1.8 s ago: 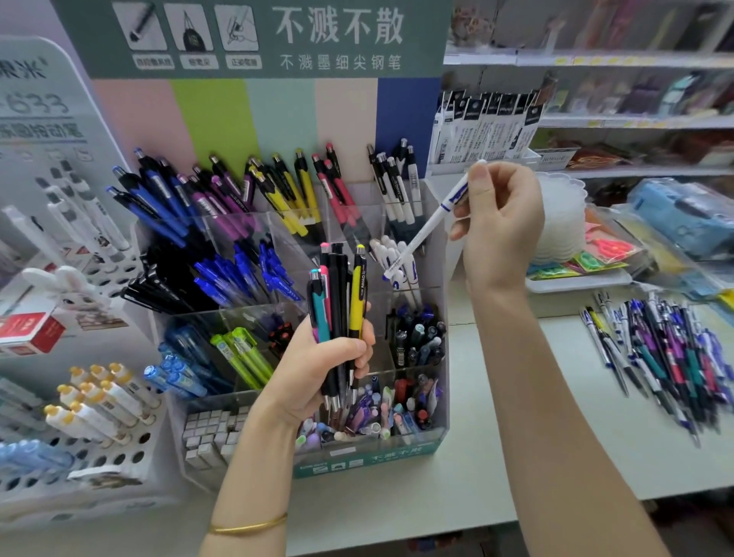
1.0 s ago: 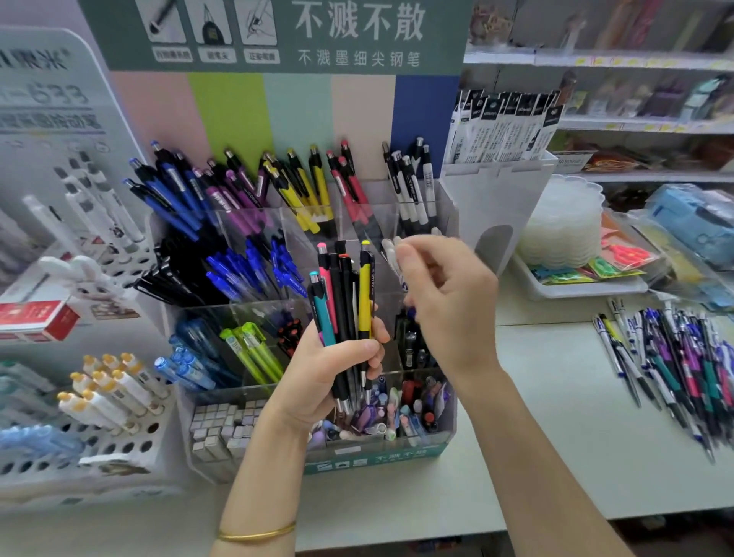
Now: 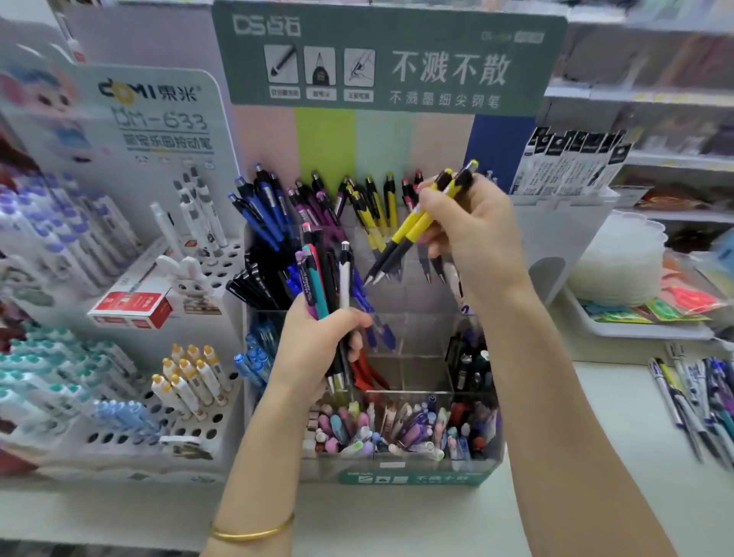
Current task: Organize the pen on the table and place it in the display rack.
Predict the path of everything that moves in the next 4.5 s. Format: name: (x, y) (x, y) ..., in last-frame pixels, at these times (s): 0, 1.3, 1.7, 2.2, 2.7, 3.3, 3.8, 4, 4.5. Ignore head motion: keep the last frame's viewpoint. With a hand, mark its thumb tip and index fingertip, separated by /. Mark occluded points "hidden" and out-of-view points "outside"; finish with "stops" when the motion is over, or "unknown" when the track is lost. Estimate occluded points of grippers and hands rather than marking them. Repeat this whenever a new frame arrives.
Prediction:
bunch of assorted colored pens: (328, 304) (340, 305) (333, 314) (333, 306) (345, 332) (298, 339) (213, 343) (203, 331) (201, 339)
pair of yellow and black pens: (417, 223) (375, 214) stops
black pens: (329, 287) (333, 288) (322, 296) (338, 287) (355, 312) (329, 342) (295, 245) (276, 241) (282, 275)
white pens with black grips: (345, 287) (365, 299) (369, 308) (358, 294) (336, 303) (310, 315) (228, 325) (220, 317) (225, 329)
red pen: hidden (355, 246) (348, 249) (345, 256) (324, 269) (300, 284) (209, 284) (209, 273) (228, 288)
pink and black pen: (312, 262) hidden hidden hidden hidden (290, 316) (204, 322) (196, 310) (202, 324)
teal and black pen: (318, 296) (323, 303) (313, 310) (326, 313) (342, 336) (284, 335) (201, 348) (189, 337) (189, 348)
purple and black pen: (307, 293) hidden hidden (314, 307) (332, 329) (272, 334) (187, 348) (175, 337) (173, 348)
left hand: (362, 317)/(354, 306) (379, 337)/(385, 321) (374, 332)/(396, 314) (372, 325)/(360, 312) (379, 348)/(371, 325) (325, 328)/(336, 330) (240, 341)/(243, 351) (240, 336)/(239, 345) (222, 353)/(237, 349)
right hand: (423, 193)/(423, 194) (348, 269)/(352, 258) (364, 271)/(352, 266) (353, 289)/(340, 247) (344, 302)/(356, 288) (327, 301)/(327, 299) (309, 211)/(298, 200) (275, 219)/(273, 191) (272, 279)/(278, 253)

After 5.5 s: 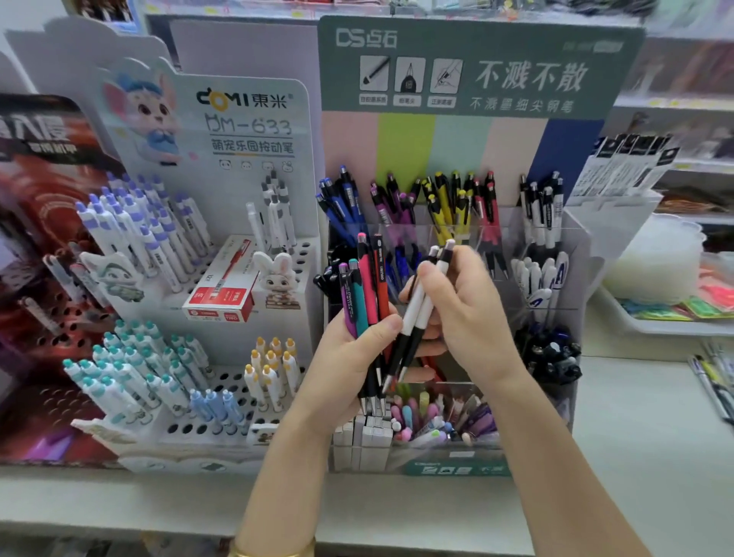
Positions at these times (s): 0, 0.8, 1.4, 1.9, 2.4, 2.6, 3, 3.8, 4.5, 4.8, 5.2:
bunch of assorted colored pens: (365, 316) (407, 297) (450, 318) (472, 303) (507, 289) (515, 269) (494, 220) (490, 206) (484, 206) (490, 214) (492, 225)
white pens with black grips: (417, 312) (494, 276) (501, 287) (566, 277) (556, 285) (578, 246) (594, 188) (564, 180) (528, 200) (536, 197) (535, 198)
red pen: (382, 293) hidden hidden hidden hidden hidden (543, 188) hidden hidden (525, 206) (532, 210)
pink and black pen: (368, 293) hidden hidden hidden hidden hidden (508, 208) (503, 187) (496, 190) (500, 194) (505, 199)
teal and black pen: (360, 312) hidden hidden hidden hidden hidden hidden (484, 206) (478, 207) (483, 213) (482, 218)
purple and black pen: (349, 312) (408, 308) (452, 324) (467, 312) (501, 299) (512, 276) (485, 227) (474, 204) (467, 208) (472, 214) (470, 218)
left hand: (401, 316)/(405, 306) (366, 312)/(380, 290) (410, 340)/(426, 305) (444, 331)/(457, 300) (472, 316)/(491, 268) (493, 280)/(499, 222) (498, 230)/(509, 238) (509, 203)/(514, 202) (503, 208)/(515, 204) (514, 212)/(523, 204) (520, 221)/(531, 207)
right hand: (422, 261)/(423, 272) (444, 271)/(447, 255) (462, 289)/(477, 300) (534, 249)/(545, 267) (540, 240)/(560, 255) (580, 206)/(587, 222) (638, 144)/(642, 159) (581, 137)/(572, 150) (516, 186)/(591, 158) (562, 189)/(597, 149) (518, 198)/(580, 159)

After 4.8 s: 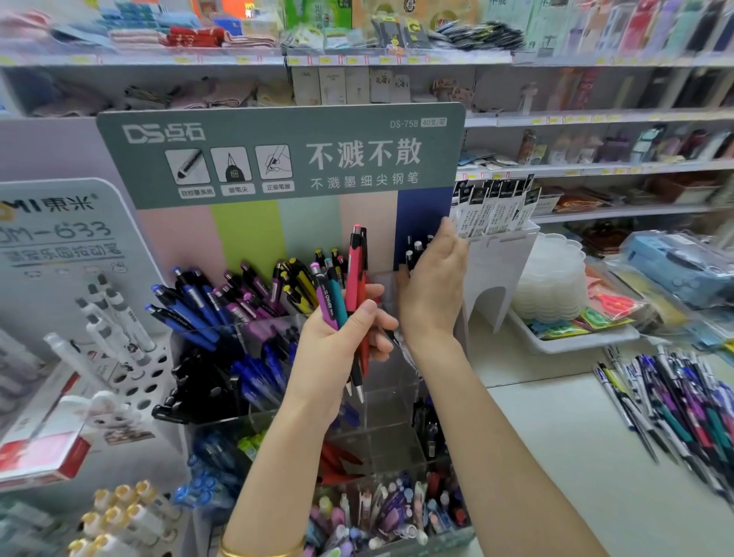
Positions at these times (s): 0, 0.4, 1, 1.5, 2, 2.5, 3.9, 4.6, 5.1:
bunch of assorted colored pens: (346, 304) (342, 325) (321, 414) (216, 498) (195, 526) (222, 502) (282, 390) (262, 401) hidden
white pens with black grips: (415, 255) (413, 258) (419, 273) stops
red pen: (364, 310) (363, 320) (352, 385) (332, 423) (344, 433) (332, 439) (331, 454) stops
pink and black pen: (353, 281) (352, 294) (337, 370) (239, 445) (219, 465) (253, 448) (361, 275) (389, 281) (389, 281)
teal and black pen: (338, 304) (329, 322) (307, 419) (201, 517) (175, 545) (204, 514) (283, 387) (294, 386) (369, 376)
purple and black pen: (327, 308) (316, 321) (296, 409) (196, 506) (169, 531) (201, 501) (274, 381) (260, 397) (301, 401)
left hand: (370, 300)/(381, 288) (367, 321)/(383, 296) (362, 420)/(388, 395) (242, 490)/(270, 467) (227, 511)/(246, 471) (260, 504)/(274, 480) (312, 376)/(327, 376) (295, 399)/(318, 391) (307, 415)/(311, 404)
right hand: (430, 253)/(454, 211) (388, 268)/(442, 221) (357, 342)/(348, 356) (342, 384)/(335, 383) (334, 424)/(341, 396) (327, 454)/(333, 432) (375, 283)/(371, 270) (307, 351)/(302, 351) (371, 351)/(384, 336)

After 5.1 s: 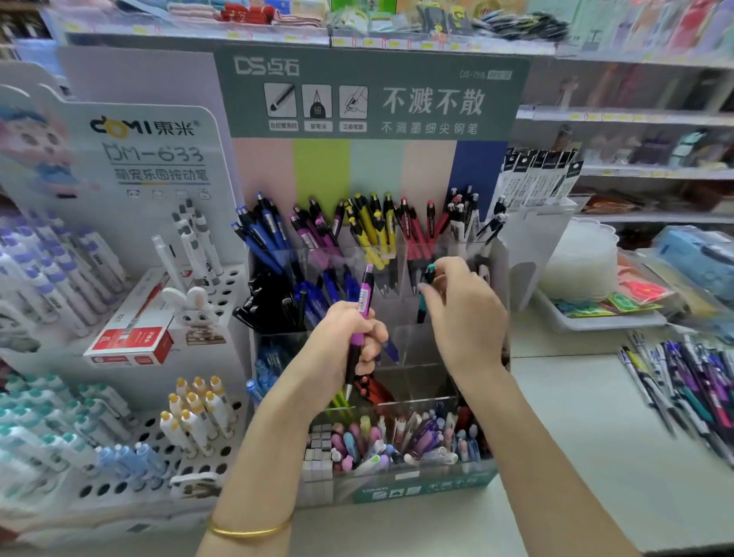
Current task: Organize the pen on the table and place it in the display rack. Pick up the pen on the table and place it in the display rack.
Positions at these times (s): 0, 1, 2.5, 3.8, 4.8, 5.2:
teal and black pen: (423, 299) hidden (371, 291) hidden hidden hidden
purple and black pen: (361, 316) (331, 204) (310, 220) hidden hidden hidden
left hand: (364, 330)/(371, 317) (333, 292)/(329, 265) (265, 257)/(271, 235) (698, 432)/(693, 422) (652, 395)/(634, 383) (666, 362)/(622, 344)
right hand: (422, 283)/(436, 270) (323, 188)/(327, 177) (293, 230)/(321, 219) outside (724, 347)/(712, 340) (719, 345)/(709, 338)

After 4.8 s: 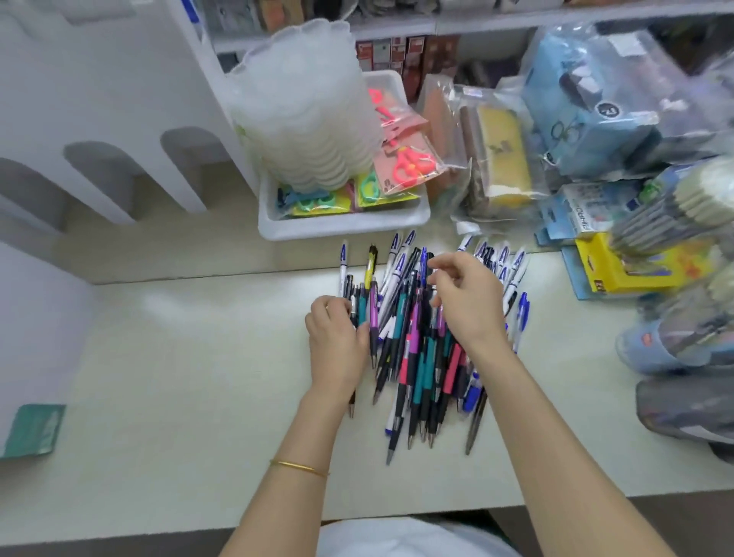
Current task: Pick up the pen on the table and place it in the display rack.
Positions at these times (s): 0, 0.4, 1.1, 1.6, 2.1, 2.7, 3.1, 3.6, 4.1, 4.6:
bunch of white, black and yellow pens: (367, 310) (379, 292) (379, 290) (375, 287) (367, 292) (372, 291) stops
left hand: (360, 327)/(345, 311) (396, 283)/(357, 253) (388, 290)/(359, 255) (370, 298)/(360, 251) (373, 313)/(352, 288) (392, 311)/(360, 255) (395, 305)/(358, 258) (399, 309)/(358, 258) (390, 315)/(357, 260) (365, 302)/(357, 285)
right hand: (445, 271)/(428, 261) (450, 265)/(437, 255) (456, 275)/(443, 260) (450, 273)/(436, 261) (434, 271)/(420, 260) (437, 270)/(425, 259) (434, 270)/(422, 260) stops

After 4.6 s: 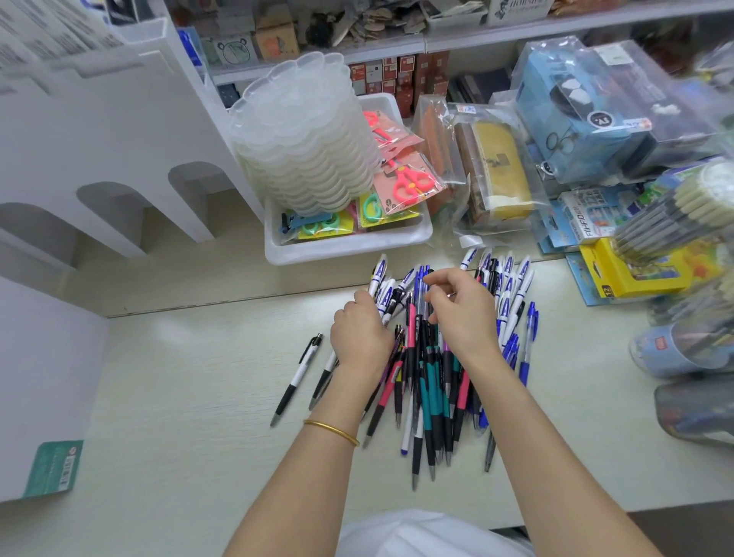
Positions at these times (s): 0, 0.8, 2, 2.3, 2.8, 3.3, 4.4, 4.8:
bunch of white, black and yellow pens: (378, 304) (316, 311) (271, 312) (265, 284) (279, 257) (266, 261) (286, 325) (269, 324)
left hand: (373, 321)/(363, 304) (332, 326)/(323, 304) (295, 307)/(273, 288) (303, 284)/(269, 258) (307, 285)/(261, 239) (298, 303)/(283, 271) (308, 336)/(285, 305) (296, 336)/(266, 293)
right hand: (435, 288)/(423, 277) (404, 301)/(388, 291) (363, 358)/(355, 354) (334, 338)/(308, 351) (327, 295)/(295, 310) (311, 267)/(292, 273) (259, 361)/(276, 302) (239, 362)/(262, 298)

